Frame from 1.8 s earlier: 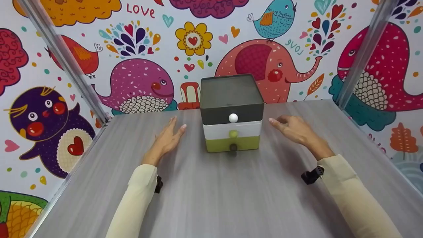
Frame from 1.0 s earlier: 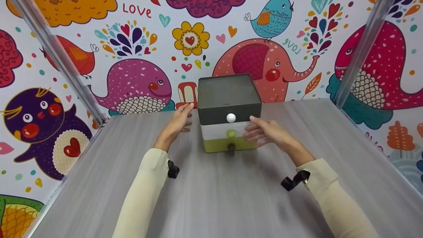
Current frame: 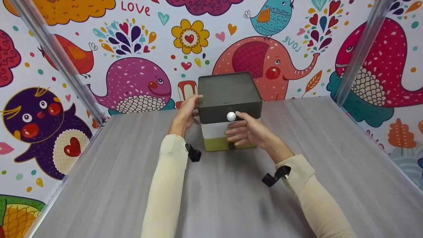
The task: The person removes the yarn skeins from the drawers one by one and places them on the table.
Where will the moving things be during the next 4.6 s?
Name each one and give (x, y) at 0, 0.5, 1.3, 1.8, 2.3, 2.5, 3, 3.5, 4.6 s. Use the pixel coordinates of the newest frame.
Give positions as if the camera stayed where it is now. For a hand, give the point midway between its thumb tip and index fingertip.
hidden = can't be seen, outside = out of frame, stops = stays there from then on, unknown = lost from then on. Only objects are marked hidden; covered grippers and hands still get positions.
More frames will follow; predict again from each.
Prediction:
dark grey drawer with white knob: (231, 113) (231, 113) (231, 113) (230, 113) (230, 114) (230, 116) (231, 117) (232, 118) (233, 124)
right hand: (232, 123) (230, 120) (228, 120) (228, 120) (228, 121) (229, 122) (229, 125) (231, 127) (232, 135)

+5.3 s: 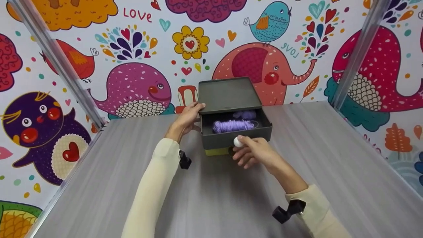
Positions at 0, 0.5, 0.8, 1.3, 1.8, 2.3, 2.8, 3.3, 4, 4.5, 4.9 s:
dark grey drawer with white knob: (236, 133) (238, 137) (238, 140) (238, 143) stops
long purple yarn skein: (233, 126) (233, 126) (233, 126) (233, 126) (233, 126) (233, 126) (233, 126) (233, 126) (240, 144) (239, 144) (238, 140)
right hand: (235, 147) (238, 155) (238, 161) (238, 170) (239, 172) (248, 168) (247, 150) (237, 141) (234, 144) (235, 146) (235, 143)

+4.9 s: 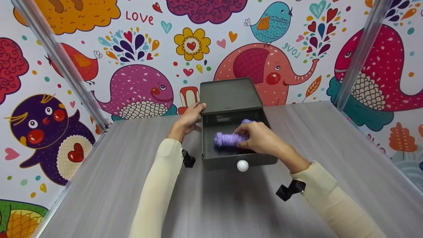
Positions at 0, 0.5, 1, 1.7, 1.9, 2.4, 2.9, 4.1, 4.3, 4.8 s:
long purple yarn skein: (236, 140) (239, 126) (248, 111) (267, 85) (273, 83) (282, 90) (280, 102) (281, 130) stops
right hand: (236, 143) (241, 130) (250, 115) (269, 91) (275, 89) (284, 95) (283, 108) (279, 133) (281, 135) (281, 129)

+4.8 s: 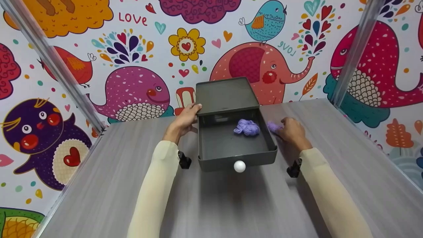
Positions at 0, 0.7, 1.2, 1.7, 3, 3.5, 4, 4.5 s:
right hand: (279, 128) (282, 116) (278, 108) (270, 105) (245, 129) stops

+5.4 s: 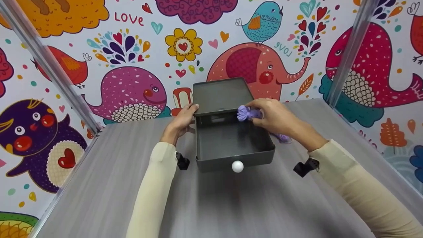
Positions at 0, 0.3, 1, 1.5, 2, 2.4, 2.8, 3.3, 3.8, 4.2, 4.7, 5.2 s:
small purple yarn skein: (249, 114) (253, 109) (272, 107) (283, 111) (290, 118) (295, 123) (296, 128) stops
right hand: (248, 117) (253, 113) (271, 111) (283, 114) (292, 122) (297, 128) (299, 132) (297, 130) (290, 118) (282, 116) (275, 120) (267, 138)

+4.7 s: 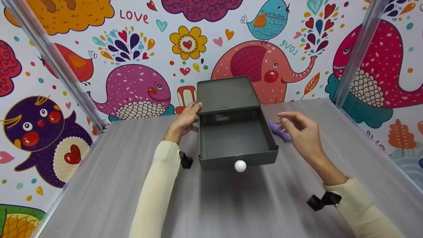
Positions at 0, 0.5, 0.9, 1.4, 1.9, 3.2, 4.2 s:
dark grey drawer with white knob: (237, 145) (237, 145) (237, 145) (237, 145) (237, 145) (236, 143) (235, 136)
right hand: (280, 119) (270, 138) (258, 160) (248, 171) (240, 174) (232, 170) (234, 156)

